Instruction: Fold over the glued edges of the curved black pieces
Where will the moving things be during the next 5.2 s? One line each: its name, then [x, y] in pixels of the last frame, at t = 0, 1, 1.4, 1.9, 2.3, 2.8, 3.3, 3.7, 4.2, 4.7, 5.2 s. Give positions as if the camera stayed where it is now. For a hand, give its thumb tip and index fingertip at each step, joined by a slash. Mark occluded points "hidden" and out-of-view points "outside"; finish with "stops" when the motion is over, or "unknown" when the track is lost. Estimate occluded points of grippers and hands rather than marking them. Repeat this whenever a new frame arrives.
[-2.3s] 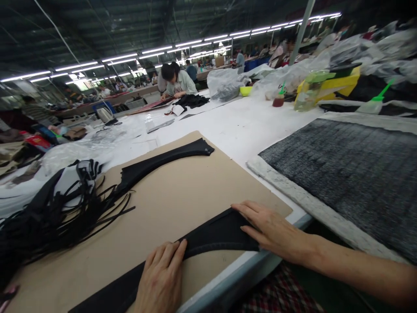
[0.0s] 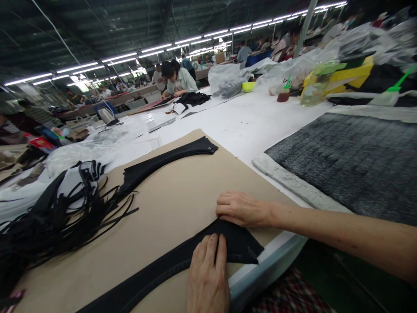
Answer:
curved black fabric piece: [177, 259] [173, 258] [172, 258] [165, 262] [165, 264] [163, 264] [163, 263] [170, 259] [173, 254] [181, 250] [182, 249]
left hand: [214, 258]/[224, 235] [188, 251]/[197, 234] [189, 261]/[201, 239] [187, 262]/[200, 241] [189, 265]/[200, 243] [185, 265]/[199, 243] [188, 267]/[202, 243] [188, 261]/[196, 235] [192, 251]/[202, 230] [195, 247]/[209, 224] [196, 248]/[213, 222]
right hand: [222, 217]/[223, 220] [217, 223]/[217, 226] [217, 226]/[216, 227] [204, 231]/[207, 234] [201, 233]/[207, 236] [203, 237]/[209, 238] [202, 238]/[207, 239] [211, 228]/[211, 229] [223, 223]/[217, 222] [233, 220]/[222, 219] [246, 213]/[228, 210]

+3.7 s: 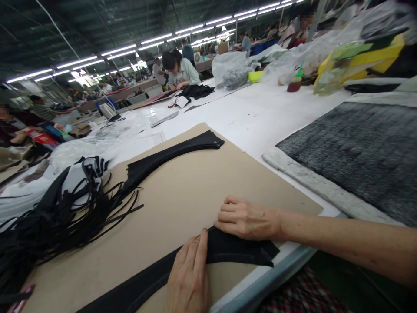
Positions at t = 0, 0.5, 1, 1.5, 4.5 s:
curved black fabric piece: [179, 259] [183, 254] [191, 249] [191, 248] [170, 209]
left hand: [197, 261]/[205, 234] [201, 251]/[212, 229] [204, 246]/[219, 222] [206, 248]/[222, 221] [89, 245]/[89, 246]
right hand: [221, 227]/[221, 228] [235, 222]/[227, 221] [246, 218]/[232, 217] [260, 211]/[240, 208] [232, 175]/[229, 169]

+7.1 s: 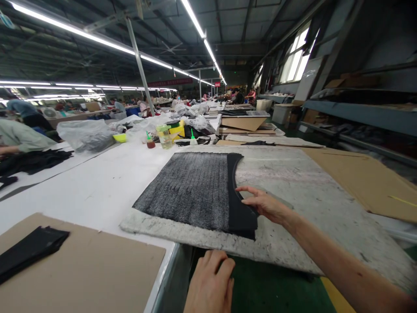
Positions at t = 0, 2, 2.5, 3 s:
curved black fabric piece: [236, 196] hidden [116, 296] outside
left hand: [221, 281]/[235, 268] [235, 235]/[235, 233] unknown

